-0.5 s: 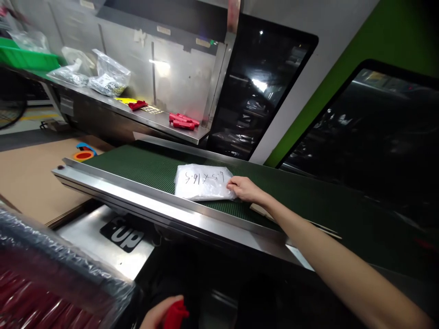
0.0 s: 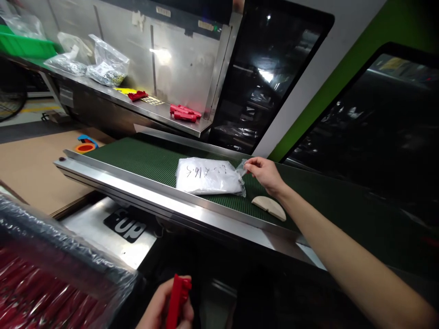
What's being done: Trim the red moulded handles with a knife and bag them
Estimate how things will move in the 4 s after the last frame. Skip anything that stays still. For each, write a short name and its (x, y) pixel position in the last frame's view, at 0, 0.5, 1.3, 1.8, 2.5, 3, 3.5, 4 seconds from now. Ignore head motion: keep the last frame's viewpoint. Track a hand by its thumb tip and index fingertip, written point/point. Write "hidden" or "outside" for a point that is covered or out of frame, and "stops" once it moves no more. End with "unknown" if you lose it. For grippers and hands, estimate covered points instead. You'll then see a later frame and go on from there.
red moulded handle: hidden (200, 312) outside (186, 316) (180, 313) outside (223, 323) (263, 313)
small clear plastic bag: (242, 168) (240, 285) (248, 321) (221, 304) outside outside outside outside
right hand: (243, 161)/(244, 164) (251, 273)/(244, 280) (257, 320)/outside outside outside outside outside outside

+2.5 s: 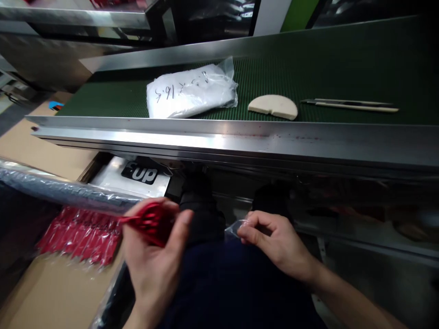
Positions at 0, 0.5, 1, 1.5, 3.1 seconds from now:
red moulded handle: (151, 224) (228, 241) (212, 222) (250, 210) (237, 221)
small clear plastic bag: (235, 229) (235, 226) (234, 223) (230, 226) (220, 217)
left hand: (193, 209)/(166, 198) (242, 247)/(240, 243) (214, 226)/(216, 206) (214, 220)/(214, 206) (217, 227)/(223, 229)
right hand: (238, 230)/(244, 240) (239, 238)/(252, 255) (247, 233)/(248, 231) (284, 236)/(279, 231) (259, 247)/(252, 243)

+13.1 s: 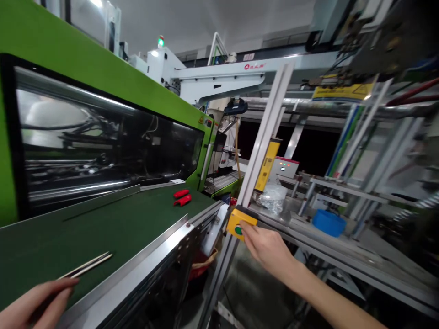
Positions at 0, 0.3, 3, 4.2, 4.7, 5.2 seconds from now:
right hand: (243, 236)/(239, 225) (240, 236)/(243, 234) unknown

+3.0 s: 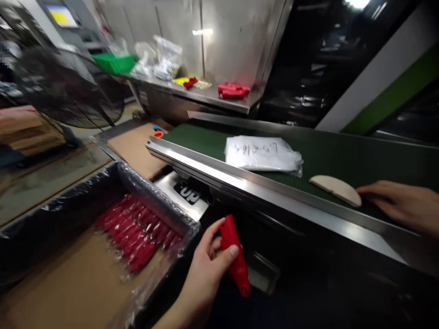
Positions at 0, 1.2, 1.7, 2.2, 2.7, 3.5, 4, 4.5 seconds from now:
red moulded handle: (235, 255) (269, 309) (275, 291) (271, 269) (265, 267) (259, 310) (251, 328) outside
slim cream utility knife: hidden hidden (353, 292) (340, 296) (359, 292) (355, 278) (354, 274) (340, 271)
left hand: (239, 247)/(225, 225) (262, 272)/(257, 247) (262, 260)/(261, 245) (272, 274)/(264, 246) (273, 262)/(265, 242) (285, 277)/(278, 254) (279, 272)/(287, 272) (279, 275)/(291, 277)

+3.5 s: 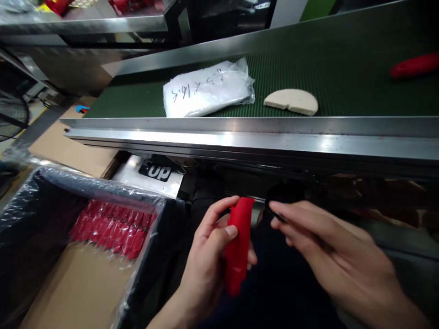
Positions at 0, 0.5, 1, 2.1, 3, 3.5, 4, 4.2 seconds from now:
red moulded handle: (238, 245) (233, 262) (230, 263) (223, 259) (210, 239) (220, 239) (226, 245) (234, 259)
slim cream utility knife: (281, 211) (269, 210) (267, 212) (250, 235) (264, 278) (271, 255) (298, 233) (311, 220)
left hand: (236, 223)/(233, 200) (228, 221)/(237, 217) (228, 224)/(242, 220) (220, 217)/(230, 218) (207, 204)/(217, 207) (226, 207)/(224, 207) (249, 218)/(236, 210) (261, 237)/(246, 225)
right hand: (285, 239)/(270, 216) (279, 222)/(257, 205) (271, 225)/(250, 210) (267, 244)/(238, 230) (282, 278)/(251, 276) (265, 268)/(240, 260) (311, 244)/(283, 235) (307, 238)/(273, 223)

